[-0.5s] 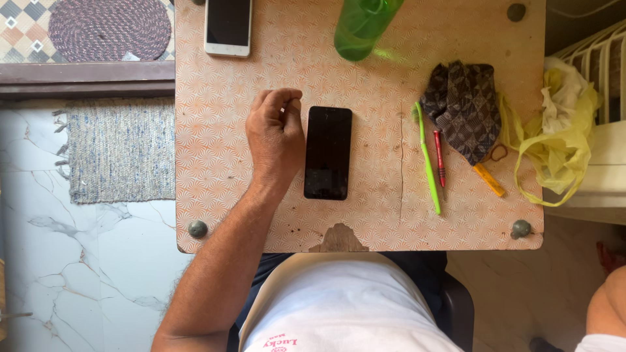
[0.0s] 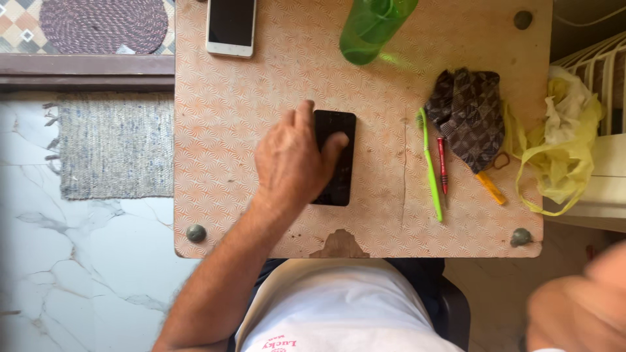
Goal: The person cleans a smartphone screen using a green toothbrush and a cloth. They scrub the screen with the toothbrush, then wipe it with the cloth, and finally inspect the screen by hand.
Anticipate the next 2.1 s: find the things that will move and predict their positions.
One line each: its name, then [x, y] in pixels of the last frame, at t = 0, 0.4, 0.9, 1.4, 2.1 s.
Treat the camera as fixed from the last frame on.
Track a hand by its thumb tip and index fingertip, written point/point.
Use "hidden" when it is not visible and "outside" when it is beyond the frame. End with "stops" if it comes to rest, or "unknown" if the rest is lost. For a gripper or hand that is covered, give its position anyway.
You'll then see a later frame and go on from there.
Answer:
pink smartphone with black screen: [333, 158] [346, 149] [322, 143] [341, 146] [356, 157]
left hand: [342, 140]/[305, 103] [369, 168]/[337, 97] [326, 134]/[319, 126] [355, 141]/[338, 110] [368, 134]/[360, 122]

